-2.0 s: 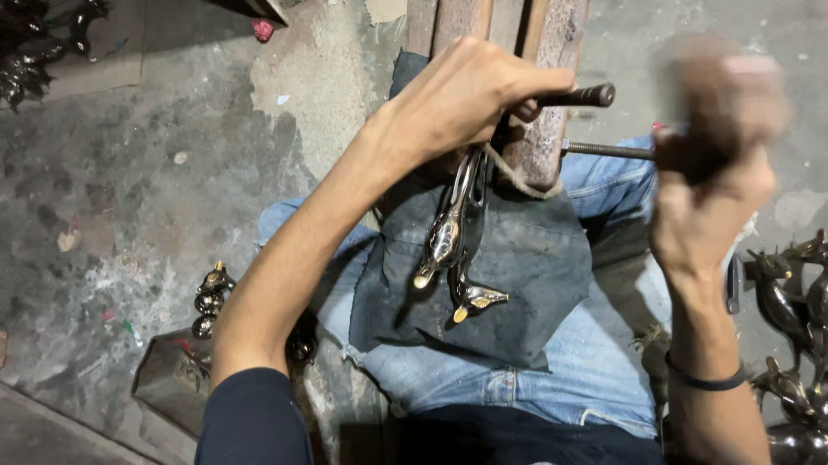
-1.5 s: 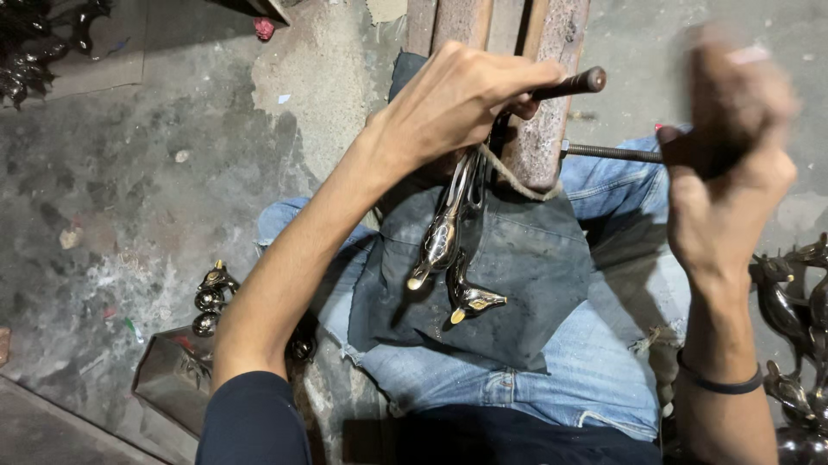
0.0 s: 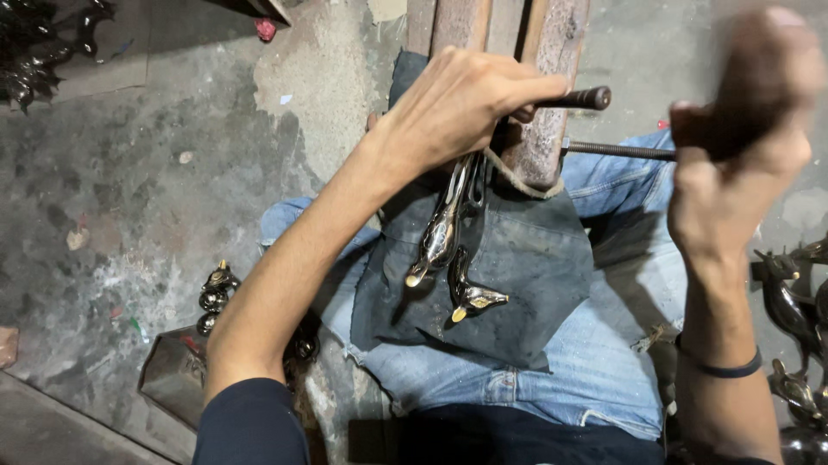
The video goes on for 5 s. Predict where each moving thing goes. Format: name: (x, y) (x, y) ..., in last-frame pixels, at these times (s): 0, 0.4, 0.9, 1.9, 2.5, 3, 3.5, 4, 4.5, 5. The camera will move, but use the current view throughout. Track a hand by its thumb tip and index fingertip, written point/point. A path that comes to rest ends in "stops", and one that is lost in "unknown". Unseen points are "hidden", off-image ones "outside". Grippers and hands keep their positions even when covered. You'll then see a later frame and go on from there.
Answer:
wooden mallet stick: (750, 88) (686, 102) (695, 144) (716, 184) (702, 175) (696, 184) (716, 203) (693, 328) stops
metal chisel: (556, 99) (570, 74) (548, 98) (550, 135) (545, 134) (547, 153) (298, 185) (289, 286) (318, 292) (347, 323)
shiny metal deer figurine: (453, 226) (453, 226) (453, 226) (453, 226) (453, 226) (453, 226) (453, 226) (453, 226) (453, 226) (463, 264)
left hand: (509, 102)/(570, 83) (534, 84)/(585, 53) (523, 107)/(567, 77) (511, 120)/(554, 113) (500, 121)/(536, 117) (510, 137)/(549, 130) (331, 182)/(320, 178) (312, 287)/(295, 278) (354, 279)/(335, 298) (358, 307)/(363, 297)
right hand: (696, 127)/(796, 53) (671, 161)/(702, 97) (631, 179)/(673, 146) (675, 161)/(700, 159) (668, 178)/(695, 153) (660, 184)/(680, 149) (661, 232)/(746, 188) (546, 321)/(544, 272) (483, 350)/(469, 292) (506, 311)/(484, 245)

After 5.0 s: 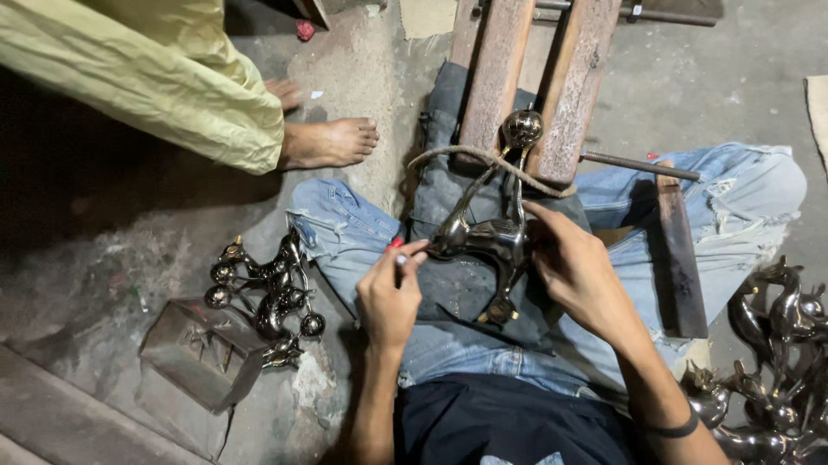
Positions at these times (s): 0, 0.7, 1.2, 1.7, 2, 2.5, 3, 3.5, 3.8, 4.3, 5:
metal chisel: (400, 267) (403, 282) (417, 274) (420, 266) (424, 253) (432, 293) (434, 264) (374, 191) (393, 132) (465, 83) (484, 84)
shiny metal deer figurine: (489, 235) (525, 211) (514, 206) (518, 202) (523, 196) (530, 202) (533, 185) (531, 176) stops
rope loop: (494, 160) (494, 160) (511, 136) (509, 263) (501, 256) (497, 282) (514, 262) (519, 238) stops
left hand: (410, 255)/(416, 247) (437, 261)/(421, 278) (480, 274)/(452, 273) (488, 280)/(467, 229) (489, 278)/(474, 217) (484, 278)/(468, 268) (485, 247)/(456, 265) (396, 175)/(415, 178) (421, 117)/(440, 126) (499, 55)/(504, 79) (521, 54)/(521, 84)
right hand: (540, 259)/(531, 203) (509, 231)/(523, 189) (540, 194)/(553, 158) (499, 293)/(517, 260) (500, 289)/(507, 250) (511, 301)/(514, 271) (541, 236)/(545, 210) (592, 166)/(592, 130) (564, 150)/(559, 111) (530, 119)/(530, 84) (552, 108)/(555, 71)

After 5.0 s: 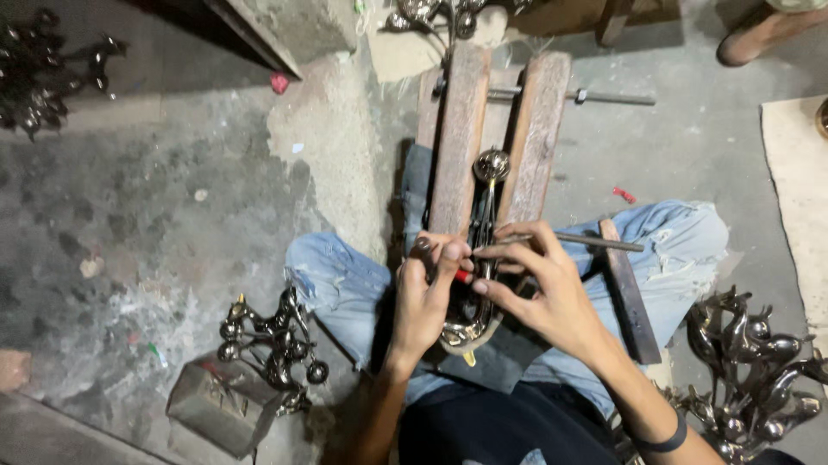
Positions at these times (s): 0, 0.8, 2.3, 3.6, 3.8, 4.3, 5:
wooden mallet stick: (629, 292) (629, 292) (604, 142) (531, 77) (515, 71) (459, 137) (607, 132)
metal chisel: (428, 261) (467, 208) (503, 212) (476, 204) (468, 206) (451, 220) (503, 199)
left hand: (454, 245)/(460, 250) (488, 235)/(483, 201) (504, 225)/(510, 204) (491, 223)/(484, 214) (485, 223)/(477, 219) (473, 234)/(462, 228) (509, 226)/(516, 201)
right hand: (481, 288)/(483, 253) (656, 232)/(670, 233) (585, 193)/(576, 134) (560, 131)/(538, 93) (536, 124)/(519, 96) (498, 152)/(470, 123) (570, 180)/(590, 150)

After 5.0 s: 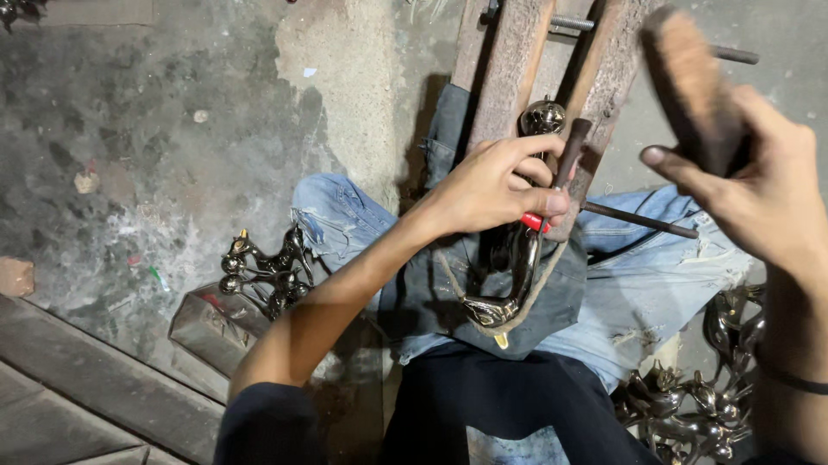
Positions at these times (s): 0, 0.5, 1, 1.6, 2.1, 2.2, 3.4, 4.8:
wooden mallet stick: (693, 93) (656, 130) (780, 170) (752, 254) (783, 215) (684, 164) (643, 14) (589, 29)
metal chisel: (564, 168) (571, 168) (588, 186) (576, 207) (568, 199) (566, 189) (513, 176) (477, 171)
left hand: (567, 203)/(579, 171) (566, 202)/(577, 171) (564, 203)/(592, 188) (551, 212)/(585, 211) (542, 202)/(579, 198) (542, 208)/(565, 205) (531, 197)/(524, 189) (498, 191)/(489, 169)
right hand: (653, 154)/(687, 117) (657, 164)/(678, 116) (706, 166)/(704, 164) (788, 216)/(750, 238) (751, 180)/(751, 180) (722, 182)/(730, 154) (609, 88)/(592, 40) (573, 102)/(571, 11)

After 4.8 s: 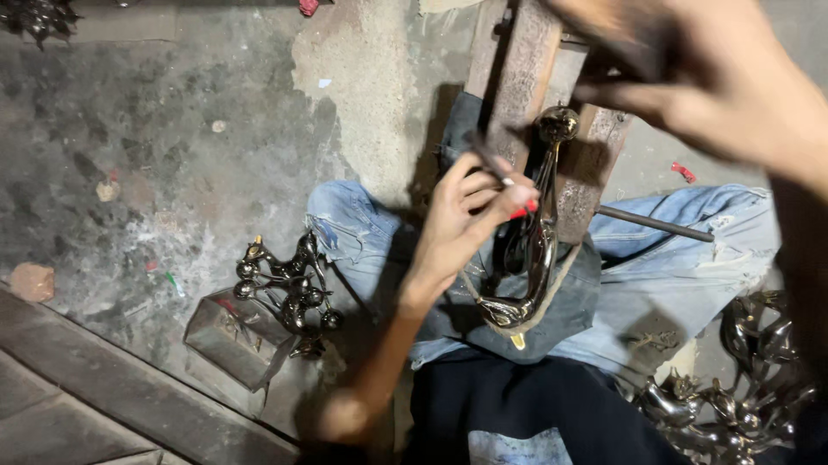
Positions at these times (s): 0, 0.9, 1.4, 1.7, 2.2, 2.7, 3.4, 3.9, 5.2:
wooden mallet stick: (615, 28) (762, 125) (715, 156) (796, 198) (685, 224) (816, 170) (642, 121) (569, 73) (780, 203)
metal chisel: (499, 173) (571, 181) (607, 204) (610, 229) (582, 235) (577, 220) (545, 198) (518, 199) (552, 204)
left hand: (522, 192)/(511, 172) (576, 204)/(580, 181) (584, 222)/(615, 195) (579, 244)/(614, 220) (535, 230)/(593, 230) (548, 222)/(584, 223) (556, 221)/(549, 212) (537, 215)/(528, 211) (561, 232)/(561, 210)
right hand: (598, 102)/(597, 11) (696, 157)/(709, 125) (700, 194)/(727, 148) (712, 220)/(755, 155) (728, 239)/(755, 189) (727, 182)/(746, 148) (674, 146)/(654, 94) (619, 100)/(620, 65) (783, 161)/(775, 165)

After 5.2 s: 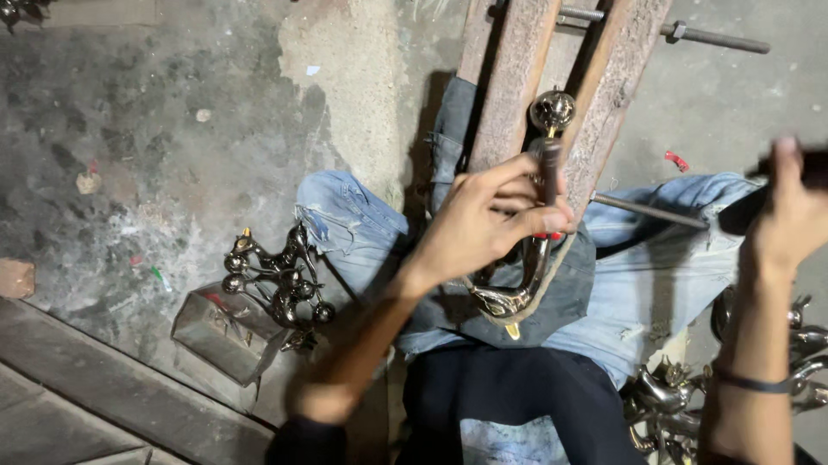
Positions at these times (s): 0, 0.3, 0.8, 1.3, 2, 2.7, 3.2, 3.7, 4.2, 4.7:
wooden mallet stick: (783, 187) (792, 194) (785, 107) (797, 193) (792, 171) (733, 48) (683, 25) (562, 113) (460, 25) (499, 137)
metal chisel: (550, 187) (584, 185) (597, 191) (608, 230) (576, 232) (540, 207) (530, 200) (513, 199) (496, 209) (497, 213)
left hand: (559, 217)/(559, 194) (564, 206)/(588, 176) (569, 203)/(599, 168) (578, 249)/(611, 227) (531, 227)/(590, 214) (530, 212)/(547, 208) (538, 216)/(540, 210) (530, 216)/(524, 204) (520, 225)/(508, 214) (520, 226)/(509, 219)
right hand: (787, 143)/(778, 148) (729, 207)/(744, 210) (718, 156)/(726, 147) (758, 220)/(755, 201) (750, 172)/(760, 156) (675, 129)/(663, 92) (648, 98)/(624, 57) (615, 102)/(589, 58) (551, 70)/(572, 44) (593, 94)/(540, 91)

